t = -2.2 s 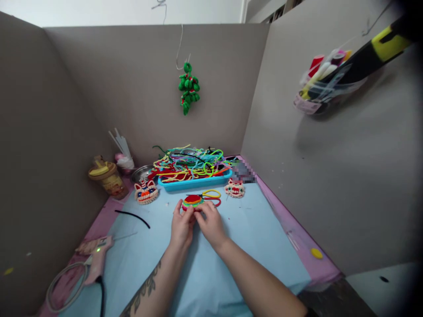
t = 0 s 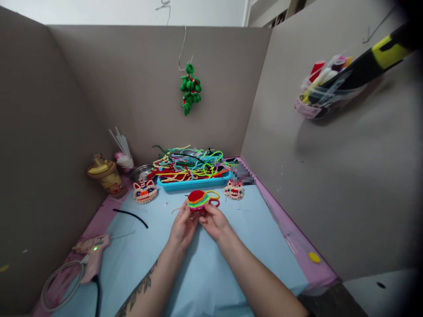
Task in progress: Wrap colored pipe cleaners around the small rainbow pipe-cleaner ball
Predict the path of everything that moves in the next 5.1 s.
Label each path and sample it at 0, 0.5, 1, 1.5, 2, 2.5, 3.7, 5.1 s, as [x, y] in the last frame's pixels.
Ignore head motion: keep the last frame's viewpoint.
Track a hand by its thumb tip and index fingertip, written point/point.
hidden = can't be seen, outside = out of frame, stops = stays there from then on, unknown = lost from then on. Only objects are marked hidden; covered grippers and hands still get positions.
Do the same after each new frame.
rainbow pipe-cleaner ball: [198, 201] [196, 201] [201, 200] [190, 212] [192, 212] [193, 213] [181, 201] [174, 200]
left hand: [191, 206]/[190, 198] [193, 208]/[185, 201] [193, 208]/[183, 200] [196, 217]/[192, 197] [200, 220]/[198, 201] [197, 220]/[198, 203] [183, 202]/[188, 195] [164, 201]/[173, 195]
right hand: [202, 202]/[202, 202] [201, 203]/[202, 204] [203, 201]/[202, 205] [201, 209]/[198, 207] [198, 213]/[199, 214] [198, 212]/[202, 216] [185, 191]/[180, 191] [170, 144]/[172, 144]

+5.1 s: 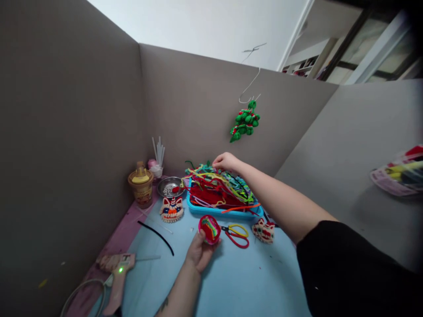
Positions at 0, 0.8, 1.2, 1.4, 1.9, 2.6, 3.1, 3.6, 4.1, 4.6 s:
rainbow pipe-cleaner ball: [210, 230] [212, 207] [219, 200] [216, 201] [202, 209] [225, 232] [226, 237] [224, 236] [217, 228] hidden
left hand: [202, 229]/[207, 221] [225, 223]/[210, 191] [229, 215]/[221, 186] [226, 217]/[218, 188] [213, 215]/[193, 192] [230, 245]/[222, 219] [231, 253]/[229, 226] [226, 248]/[227, 224] [209, 223]/[213, 213] unknown
right hand: [212, 166]/[214, 166] [208, 186]/[208, 184] [215, 182]/[215, 184] [222, 184]/[215, 181] [219, 203]/[217, 197] [236, 200]/[229, 196] [222, 208]/[219, 209] [219, 190]/[217, 191] [222, 195]/[214, 192] [186, 184]/[186, 182]

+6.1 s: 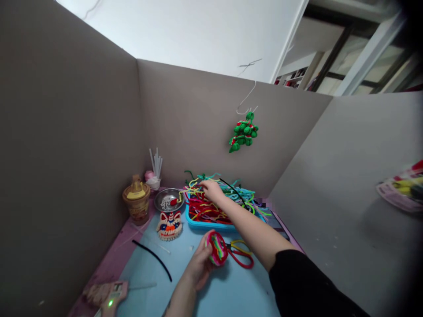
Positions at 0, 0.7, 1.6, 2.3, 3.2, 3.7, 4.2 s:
rainbow pipe-cleaner ball: [217, 249] [214, 247] [213, 249] [218, 272] [255, 311] [257, 303] [257, 303]
red pipe cleaner: hidden [203, 174] [224, 167] [222, 250] [249, 268] [257, 272] [263, 284]
left hand: [212, 243]/[214, 232] [209, 241]/[211, 230] [206, 246]/[209, 232] [203, 268]/[221, 255] [240, 309]/[255, 285] [238, 287]/[230, 253] [268, 299]/[261, 296]
right hand: [204, 188]/[198, 187] [199, 167]/[200, 168] [242, 154]/[242, 155] [226, 230]/[219, 234] [254, 254]/[247, 248] [265, 256]/[264, 254] [268, 255]/[263, 262]

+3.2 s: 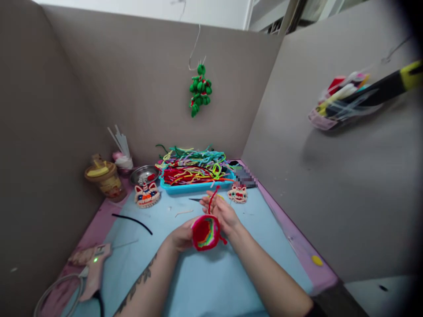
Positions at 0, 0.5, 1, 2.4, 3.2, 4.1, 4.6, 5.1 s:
red pipe cleaner: [210, 210] [221, 212] [219, 217] [209, 224] [212, 224] [208, 217] [215, 209] [213, 203]
left hand: [192, 234]/[213, 219] [201, 224]/[197, 204] [220, 224]/[219, 225] [208, 219]/[205, 224] [201, 216]/[203, 210] [194, 210]/[192, 222] [189, 204]/[192, 207] [173, 222]/[173, 220]
right hand: [213, 198]/[210, 196] [227, 200]/[226, 199] [226, 197]/[221, 202] [209, 225]/[212, 231] [212, 220]/[212, 227] [214, 222]/[213, 229] [218, 212]/[220, 219] [215, 208]/[217, 214]

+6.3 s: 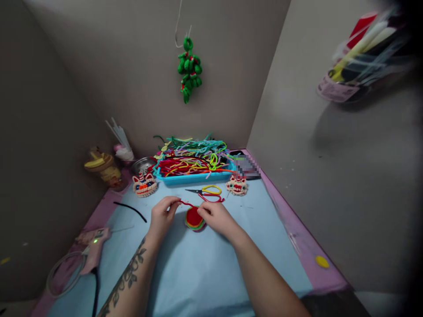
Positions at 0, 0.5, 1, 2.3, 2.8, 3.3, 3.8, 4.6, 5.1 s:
red pipe cleaner: [194, 207] [187, 199] [189, 196] [188, 197] [187, 194] [183, 195] [182, 195] [210, 212] [244, 213]
left hand: [179, 202]/[180, 202] [154, 197]/[154, 198] [153, 198]/[153, 199] [157, 198]/[156, 203] [154, 196]/[153, 199] [148, 196]/[148, 199] [144, 197]/[143, 200] [188, 210]/[189, 215] [204, 233]/[196, 198]
right hand: [198, 211]/[198, 217] [223, 201]/[218, 203] [229, 192]/[223, 193] [231, 193]/[227, 194] [224, 191]/[221, 192] [224, 189]/[221, 187] [227, 188]/[233, 188] [228, 196]/[228, 186] [214, 197]/[210, 199]

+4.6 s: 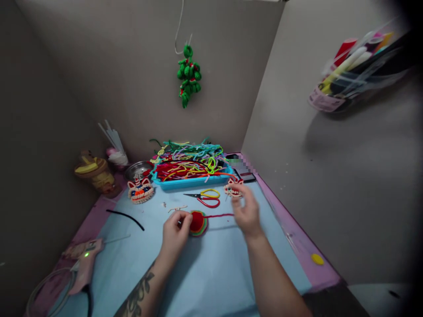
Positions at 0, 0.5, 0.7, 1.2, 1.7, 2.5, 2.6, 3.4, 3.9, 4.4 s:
rainbow pipe-cleaner ball: [198, 223] [200, 222] [197, 220] [186, 213] [189, 214] [184, 213] [184, 212] [188, 207] [191, 203] [184, 212]
red pipe cleaner: [213, 216] [246, 216] [245, 217] [239, 219] [233, 217] [225, 209] [226, 208] [226, 211] [226, 215] [223, 214]
left hand: [191, 215]/[191, 220] [206, 238]/[197, 202] [203, 228]/[188, 197] [188, 217]/[182, 195] [193, 230]/[185, 199] [190, 223]/[183, 196] [189, 221]/[183, 196] [176, 208]/[176, 208] [177, 206]/[183, 206] [188, 216]/[189, 212]
right hand: [231, 199]/[230, 189] [216, 200]/[212, 203] [215, 201]/[212, 202] [203, 211]/[204, 210] [198, 221]/[198, 220] [198, 219]/[196, 221] [200, 215]/[199, 217] [195, 223]/[191, 225] [194, 218]/[190, 220] [193, 220]/[188, 223]

